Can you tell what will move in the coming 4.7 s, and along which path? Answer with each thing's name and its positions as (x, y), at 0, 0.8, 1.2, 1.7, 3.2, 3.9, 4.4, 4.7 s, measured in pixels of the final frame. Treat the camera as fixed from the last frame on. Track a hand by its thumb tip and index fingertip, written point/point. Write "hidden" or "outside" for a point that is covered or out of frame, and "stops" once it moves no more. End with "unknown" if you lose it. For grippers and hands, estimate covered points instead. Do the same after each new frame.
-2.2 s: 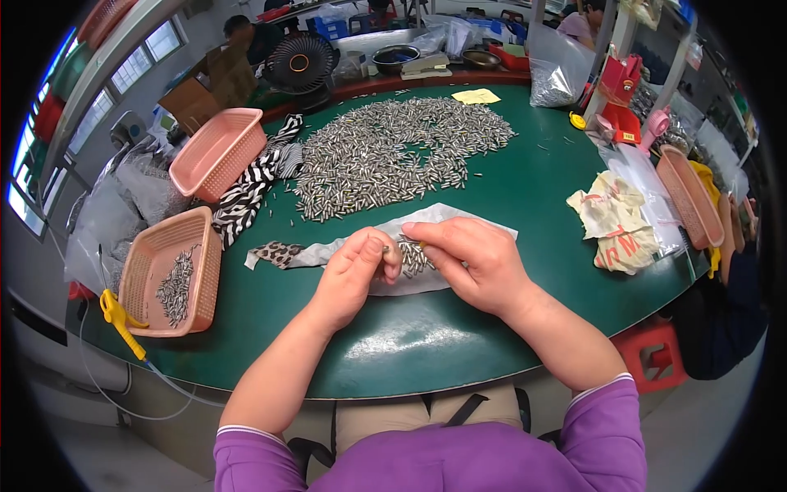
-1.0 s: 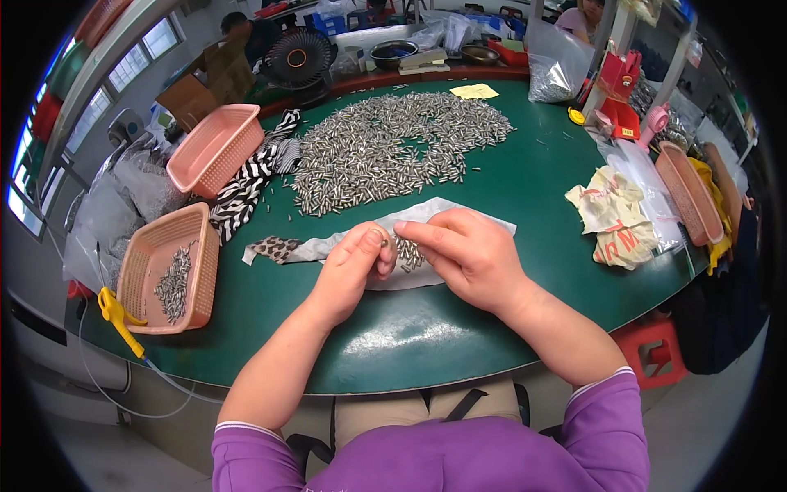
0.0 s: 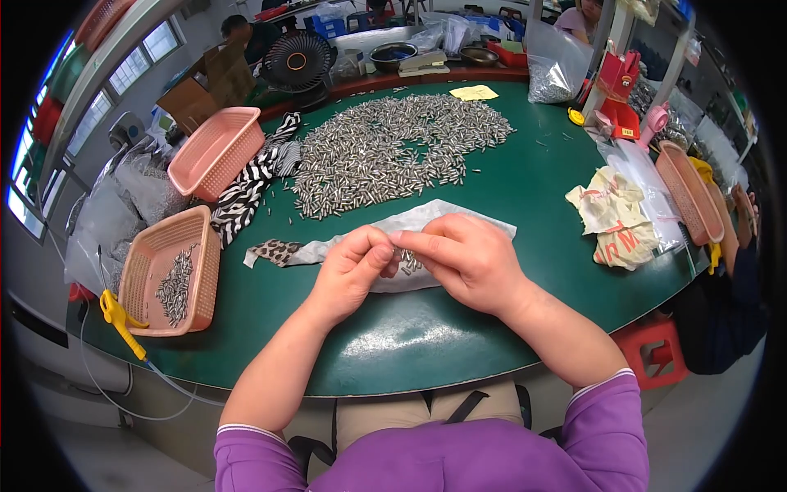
yellow utility knife: hidden hidden (462, 212) (459, 206) (435, 251) (435, 244) (420, 250) (417, 253)
small silver metal cylinder: hidden hidden hidden hidden (403, 256) (398, 252) (389, 246) (391, 247)
left hand: (387, 247)/(390, 256) (394, 254)/(396, 260) (331, 214)/(326, 207) (177, 246)/(173, 239) (399, 260)/(397, 250) (395, 256)/(397, 252) (388, 253)/(388, 244) (390, 251)/(390, 246)
right hand: (427, 254)/(402, 238) (428, 247)/(404, 226) (444, 212)/(445, 189) (446, 207)/(442, 190) (415, 263)/(415, 248) (416, 259)/(414, 237) (426, 256)/(408, 239) (420, 261)/(403, 242)

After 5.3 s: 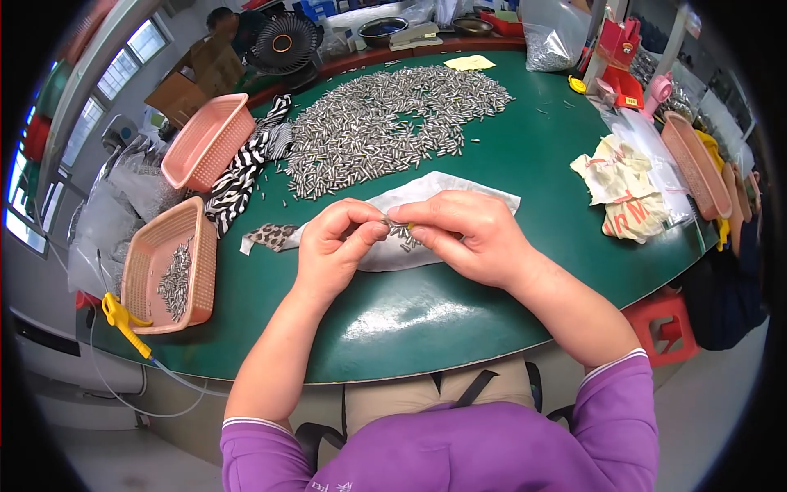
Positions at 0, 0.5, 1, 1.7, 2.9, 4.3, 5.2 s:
right hand: (422, 232)/(401, 214) (429, 211)/(412, 195) (417, 236)/(401, 218) (419, 236)/(400, 217) (417, 234)/(397, 213) (416, 237)/(394, 218) (423, 226)/(399, 209)

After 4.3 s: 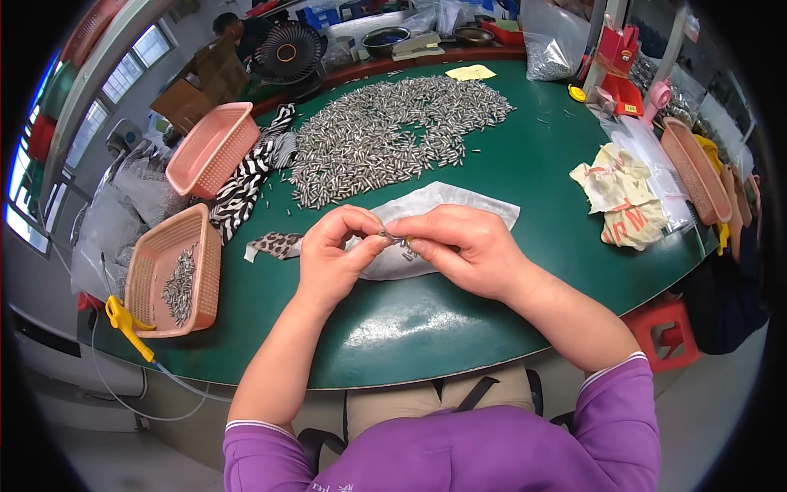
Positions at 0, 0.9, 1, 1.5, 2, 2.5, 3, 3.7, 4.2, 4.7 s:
yellow utility knife: (409, 242) hidden hidden hidden hidden hidden hidden hidden (463, 178) (459, 189)
left hand: (386, 239)/(376, 233) (391, 246)/(381, 240) (390, 244)/(380, 238) (388, 240)/(378, 234) (389, 239)/(382, 234) (388, 239)/(383, 234) (384, 237)/(380, 233) (386, 233)/(388, 233) (172, 230)/(165, 232) (377, 263)/(377, 252)
right hand: (417, 247)/(396, 228) (424, 236)/(401, 220) (419, 244)/(398, 223) (417, 249)/(398, 229) (425, 234)/(406, 216) (421, 247)/(401, 230) (422, 242)/(398, 227) (436, 210)/(420, 190) (449, 183)/(458, 178) (451, 196)/(450, 185)

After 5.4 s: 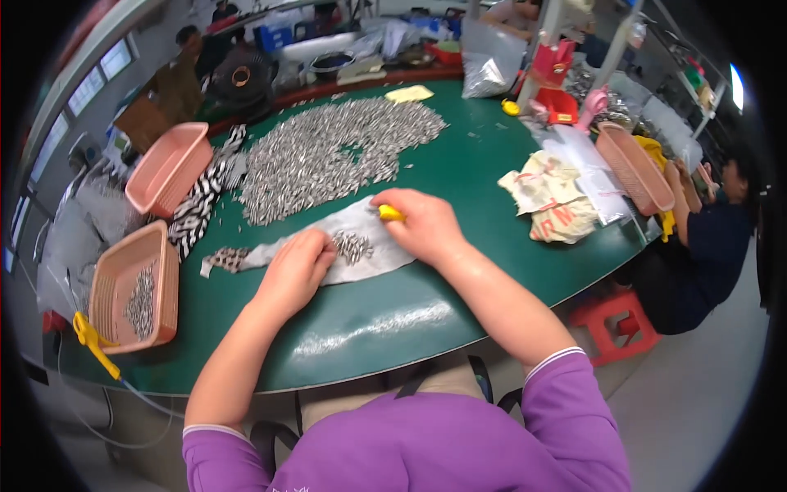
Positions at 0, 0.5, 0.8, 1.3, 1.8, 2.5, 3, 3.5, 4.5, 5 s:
yellow utility knife: (391, 213) (384, 216) (377, 219) (382, 210) (371, 227) (351, 259) stops
left hand: (330, 257)/(325, 252) (341, 273)/(337, 263) (346, 270)/(337, 264) (339, 276)/(335, 269) (325, 262)/(331, 253) (322, 261)/(330, 258) stops
right hand: (389, 217)/(377, 202) (382, 221)/(370, 204) (374, 223)/(366, 208) (373, 218)/(366, 200) (364, 231)/(352, 213) (363, 260)/(338, 248) (362, 262)/(337, 250) (363, 260)/(339, 246) (360, 264)/(338, 250) (363, 254)/(343, 238)

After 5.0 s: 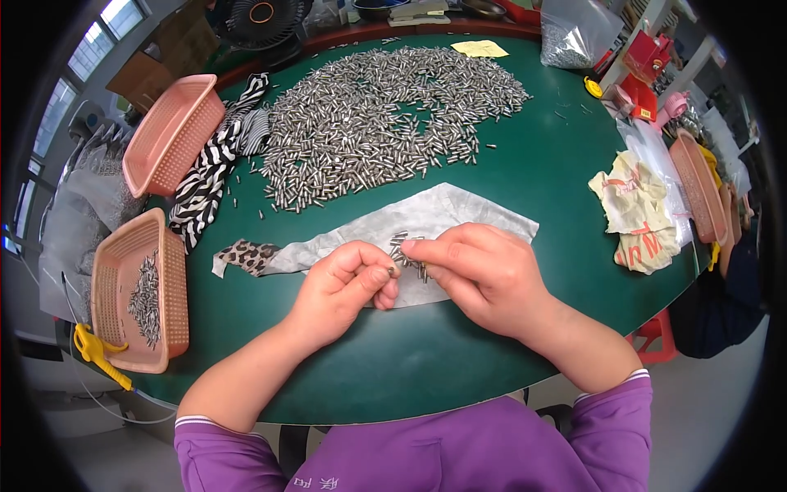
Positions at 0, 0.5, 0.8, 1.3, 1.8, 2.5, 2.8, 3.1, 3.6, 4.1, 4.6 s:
yellow utility knife: (419, 278) (420, 276) (418, 280) (432, 266) (446, 253) (447, 296) (451, 271) (430, 274) (437, 258) (443, 243) (432, 240)
small silver metal cylinder: (392, 271) (391, 269) (390, 270) (393, 270) (396, 278) (394, 275) (392, 272) (394, 272) (395, 272) (371, 258) hidden
left hand: (381, 268)/(390, 270) (384, 274)/(384, 260) (386, 276)/(384, 261) (387, 275)/(385, 267) (390, 284)/(391, 277) (388, 278)/(390, 268) (386, 277)/(390, 266) (386, 279)/(388, 265) (389, 275)/(390, 265) (366, 255)/(374, 257) (147, 253)/(147, 257)
right hand: (436, 268)/(414, 249) (434, 277)/(408, 261) (431, 280)/(406, 264) (438, 272)/(412, 257) (443, 266)/(409, 251) (441, 285)/(414, 268) (443, 274)/(418, 228) (426, 290)/(409, 260) (431, 283)/(408, 266) (430, 249)/(437, 229) (428, 249)/(433, 231)

